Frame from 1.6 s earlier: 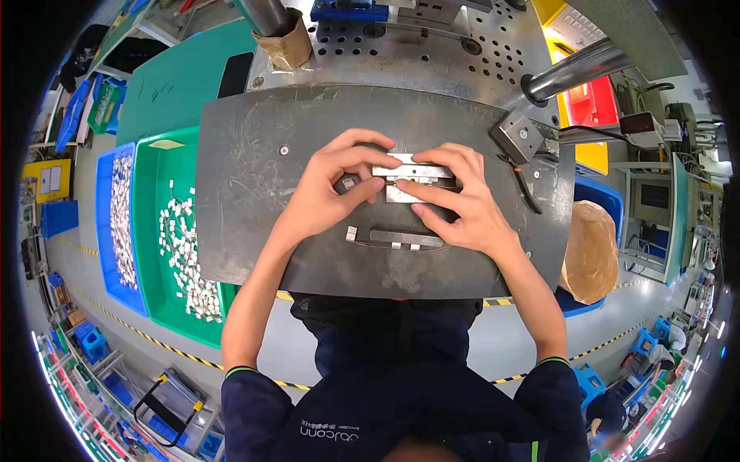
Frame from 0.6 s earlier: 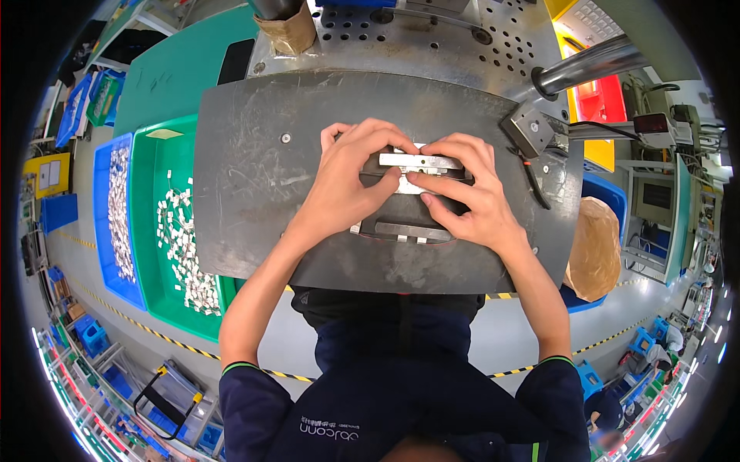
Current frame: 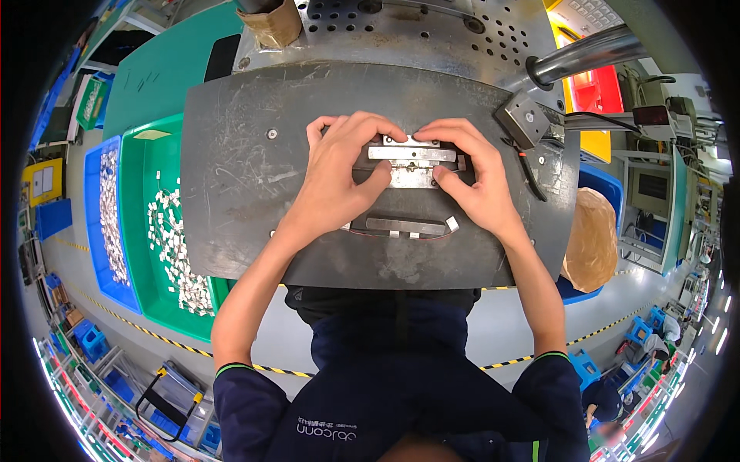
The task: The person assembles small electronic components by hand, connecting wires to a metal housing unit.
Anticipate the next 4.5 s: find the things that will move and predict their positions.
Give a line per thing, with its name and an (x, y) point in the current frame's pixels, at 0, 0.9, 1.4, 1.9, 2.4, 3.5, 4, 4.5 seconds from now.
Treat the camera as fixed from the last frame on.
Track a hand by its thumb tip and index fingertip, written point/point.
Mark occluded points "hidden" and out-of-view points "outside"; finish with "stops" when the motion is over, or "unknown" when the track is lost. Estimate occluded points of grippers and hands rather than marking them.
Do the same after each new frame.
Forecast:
steel die block: (524, 120) (524, 120) (524, 120) (524, 120) (524, 120) (524, 120) (524, 120) (515, 143)
black and orange cutting pliers: (527, 164) (527, 164) (527, 164) (527, 164) (527, 164) (527, 164) (527, 164) (553, 181)
left hand: (379, 166)/(398, 143) (377, 164)/(396, 141) (372, 162)/(393, 139) (377, 163)/(394, 139) (379, 165)/(396, 141) (393, 157)/(396, 147) (469, 136)/(495, 103) (492, 158)/(516, 124)
right hand: (439, 173)/(422, 142) (433, 169)/(427, 141) (429, 176)/(417, 154) (421, 182)/(404, 169) (421, 182)/(406, 170) (412, 158)/(412, 144) (516, 176)/(542, 140) (536, 197)/(546, 200)

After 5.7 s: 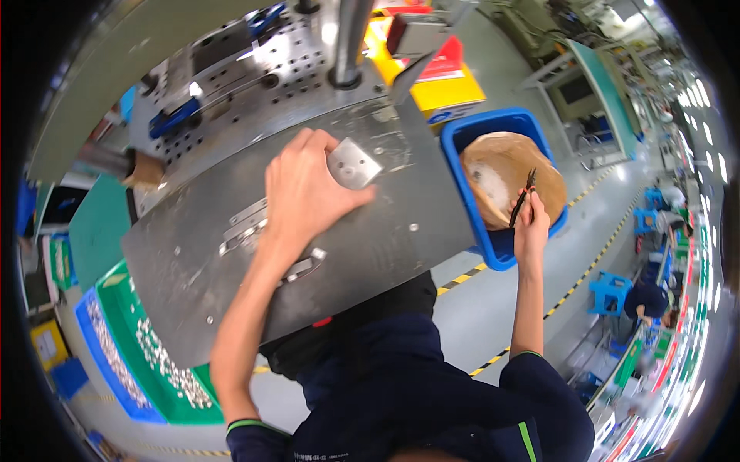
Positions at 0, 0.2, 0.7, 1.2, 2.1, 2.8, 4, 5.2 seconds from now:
steel die block: (353, 165) (338, 202) (318, 266) (301, 335) (301, 298) (267, 225) hidden hidden
black and orange cutting pliers: (524, 196) (428, 225) (422, 194) (398, 195) (354, 197) stops
left hand: (350, 181)/(329, 151) (356, 218)/(346, 181) (335, 274)/(292, 250) (308, 348)/(293, 313) (309, 320)/(282, 277) (279, 249)/(254, 201) (244, 171)/(246, 161) (273, 292)/(267, 293)
right hand: (535, 192)/(521, 202) (438, 248)/(433, 272) (426, 216)/(430, 221) (519, 182)/(510, 189) (339, 311)/(312, 298) (303, 241)/(262, 199) (246, 63)/(258, 30) (270, 180)/(264, 167)

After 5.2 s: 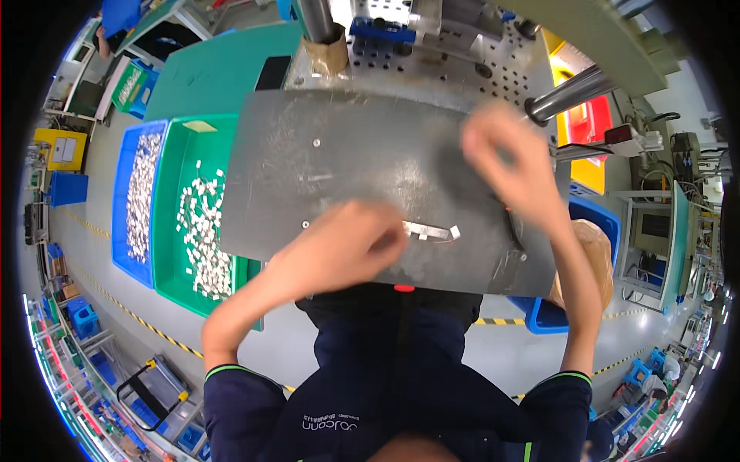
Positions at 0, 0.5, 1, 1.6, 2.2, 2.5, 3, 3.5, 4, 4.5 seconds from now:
short wire with white connectors: (391, 234) (391, 234) (391, 234) (391, 234) (400, 237) (400, 236) (404, 261) (269, 237) hidden hidden
short wire with white connectors: (441, 240) (441, 240) (441, 240) (441, 240) (441, 244) (441, 243) (437, 253) (292, 233) hidden hidden
left hand: (400, 241)/(390, 238) (312, 283)/(307, 280) (363, 277)/(360, 276) (300, 277)/(300, 278) (393, 241)/(394, 232) (395, 241)/(394, 233) (401, 269)/(399, 260) (274, 246)/(277, 243) (219, 216)/(210, 207) (192, 205)/(190, 197)
right hand: (468, 154)/(468, 140) (484, 303)/(482, 312) (441, 301)/(444, 312) (486, 301)/(483, 310) (437, 253)/(440, 250) (437, 248)/(438, 240) (440, 254)/(440, 255) (424, 258)/(428, 248) (433, 245)/(431, 243) (431, 245)/(428, 243)

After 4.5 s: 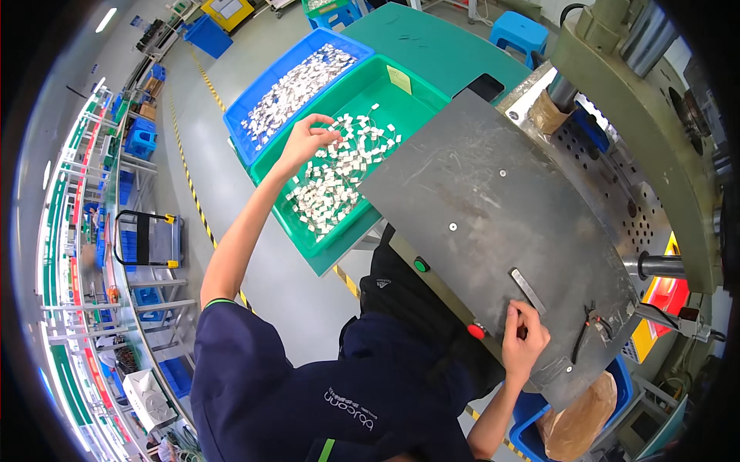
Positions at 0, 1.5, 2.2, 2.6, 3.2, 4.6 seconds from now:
metal holder bar: (527, 290) (527, 290) (524, 307) (526, 304) (526, 307) (527, 299)
short wire with white connectors: hidden (520, 346) (512, 343) (499, 331) (503, 329) (497, 312)
short wire with white connectors: hidden (548, 283) (549, 277) (549, 277) (550, 277) (522, 328)
left hand: (337, 134)/(338, 127) (527, 300)/(542, 288) (506, 304)/(510, 296) (504, 307)/(510, 297) (505, 310)/(507, 300) (506, 293)/(508, 285)
right hand: (512, 307)/(513, 304) (535, 338)/(535, 334) (524, 331)/(525, 325) (516, 318)/(521, 317) (563, 284)/(575, 285) (583, 322)/(593, 315)

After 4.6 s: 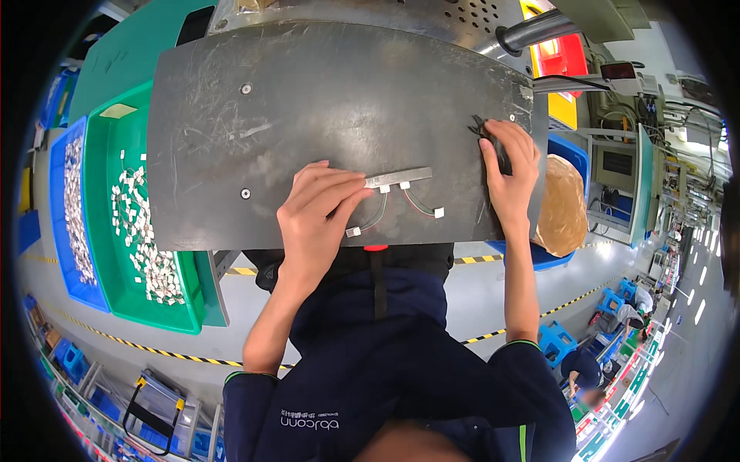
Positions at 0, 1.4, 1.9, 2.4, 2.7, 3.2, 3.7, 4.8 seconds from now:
black and orange cutting pliers: (487, 134) (524, 125) stops
metal holder bar: (394, 178) (384, 74) stops
short wire with white connectors: (376, 216) (373, 88) (374, 87) (373, 85) (363, 86) (354, 85) (373, 84) (373, 85)
short wire with white connectors: (417, 206) (400, 85) (399, 86) (399, 85) (407, 87) (416, 88) (400, 84) (399, 83)
left hand: (366, 190)/(361, 181) (382, 93)/(378, 68) (370, 92)/(369, 82) (368, 89)/(366, 82) (356, 87)/(352, 84) (336, 82)/(337, 76) (367, 88)/(371, 80) (370, 91)/(371, 81)
right hand: (483, 141)/(487, 128) (398, 94)/(405, 77) (400, 95)/(405, 86) (401, 92)/(405, 84) (415, 98)/(418, 88) (426, 95)/(433, 83) (406, 95)/(410, 87) (403, 91)/(407, 83)

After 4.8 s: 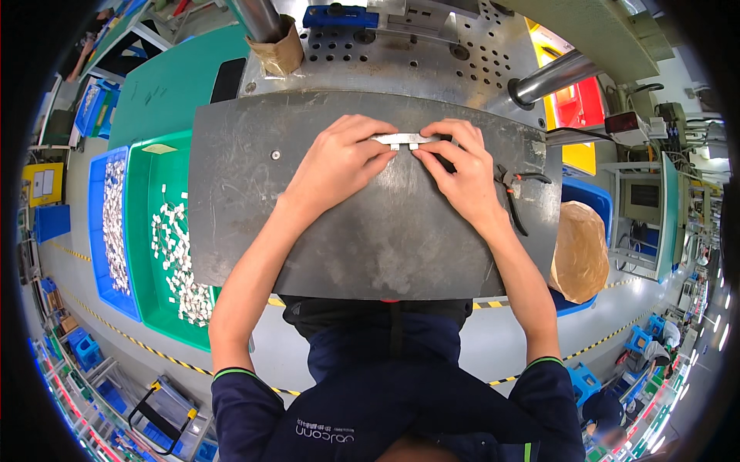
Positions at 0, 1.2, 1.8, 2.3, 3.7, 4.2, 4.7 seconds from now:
steel die block: hidden (437, 81) (410, 225) (506, 141) stops
metal bar with two wired connectors: hidden hidden hidden (412, 179) (442, 215) (438, 223) (408, 241)
short wire with white connectors: (393, 148) (367, 139) stops
short wire with white connectors: (415, 148) (433, 138) stops
left hand: (389, 156)/(390, 146) (364, 191)/(362, 163) (370, 238)/(384, 202) (384, 208)/(380, 170) (372, 230)/(384, 201) (372, 223)/(387, 199) (366, 249)/(372, 229)
right hand: (420, 154)/(423, 147) (418, 113)/(444, 59) (406, 247)/(412, 200) (489, 151)/(513, 125) (482, 232)/(489, 207) (493, 227)/(482, 209) (441, 252)/(438, 231)

